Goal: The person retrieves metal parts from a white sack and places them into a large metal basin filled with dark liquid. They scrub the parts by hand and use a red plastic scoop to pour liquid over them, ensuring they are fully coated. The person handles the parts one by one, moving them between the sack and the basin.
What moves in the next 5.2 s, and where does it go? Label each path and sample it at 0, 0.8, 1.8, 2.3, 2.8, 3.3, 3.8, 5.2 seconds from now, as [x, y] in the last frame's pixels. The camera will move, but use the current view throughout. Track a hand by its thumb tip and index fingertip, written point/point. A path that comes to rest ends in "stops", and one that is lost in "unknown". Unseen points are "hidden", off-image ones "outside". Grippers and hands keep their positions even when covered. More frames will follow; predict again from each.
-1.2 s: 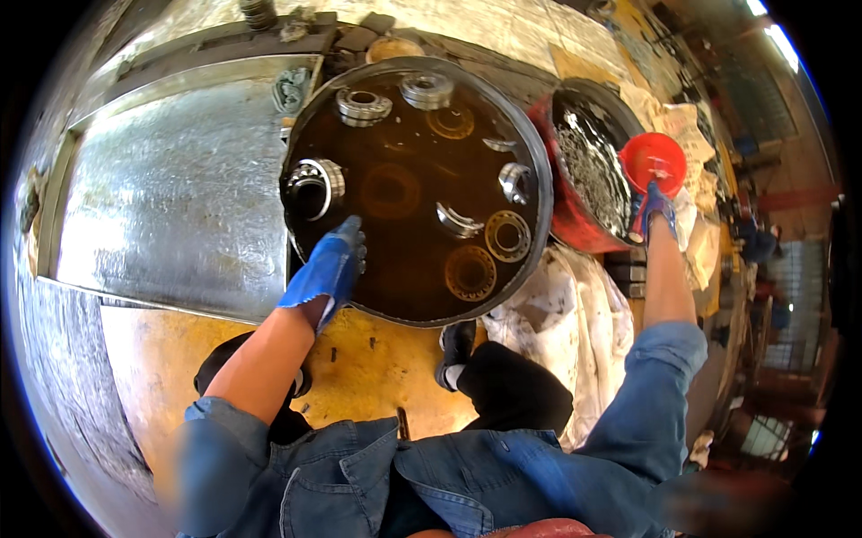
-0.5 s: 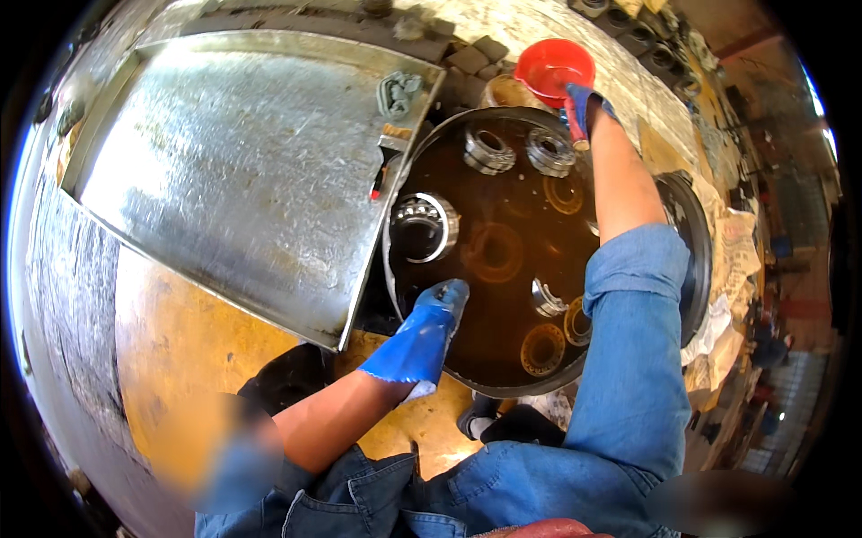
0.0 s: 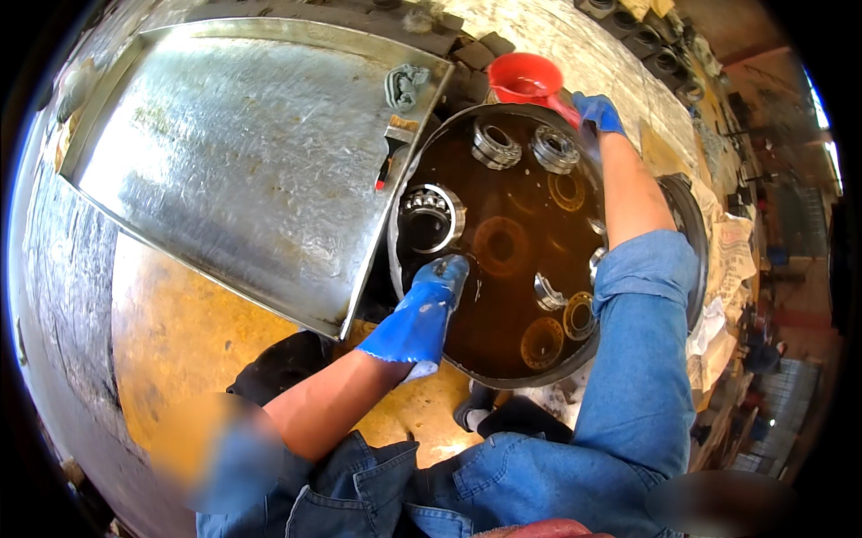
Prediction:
red plastic scoop: [525, 81] [542, 87] stops
large steel roller bearing: [430, 218] [430, 218] [448, 214] [508, 313] [491, 326] [487, 319] [479, 324] hidden
left hand: [464, 258]/[455, 260] [493, 277]/[490, 275] [449, 254]/[454, 257] [507, 290]/[515, 269] [474, 333]/[492, 312] [502, 321]/[504, 311] [474, 319]/[479, 318] [437, 264]/[435, 240]
right hand: [571, 101]/[570, 104] [594, 141]/[609, 135] [461, 213]/[476, 219] [523, 304]/[534, 285] [505, 332]/[512, 303] [504, 316]/[497, 316] [492, 315]/[495, 309] [485, 329]/[490, 307]

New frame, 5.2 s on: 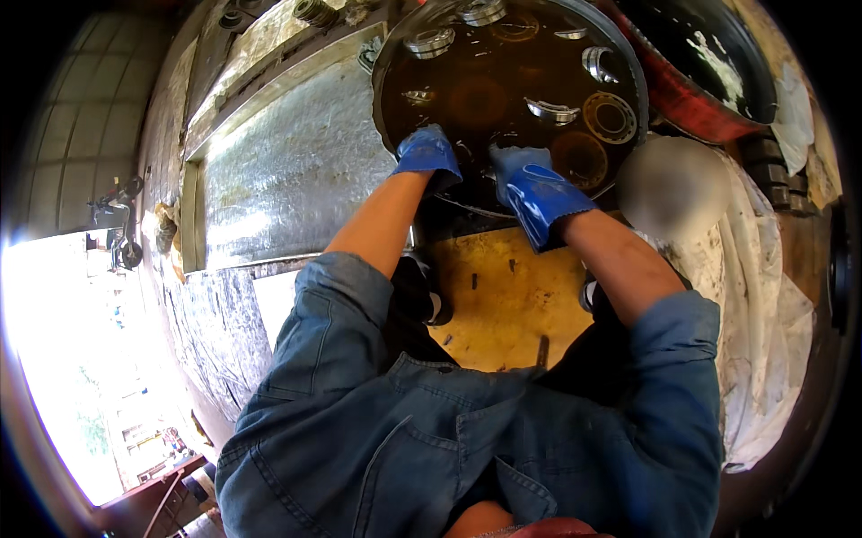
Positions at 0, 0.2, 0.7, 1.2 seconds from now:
large steel roller bearing: hidden hidden [436, 125] [427, 79]
left hand: [447, 157]/[438, 143] [443, 156]/[438, 143] [418, 139]/[414, 128] [416, 70]/[422, 77]
right hand: [504, 180]/[501, 161] [517, 176]/[510, 160] [512, 186]/[514, 172] [518, 187]/[519, 173]

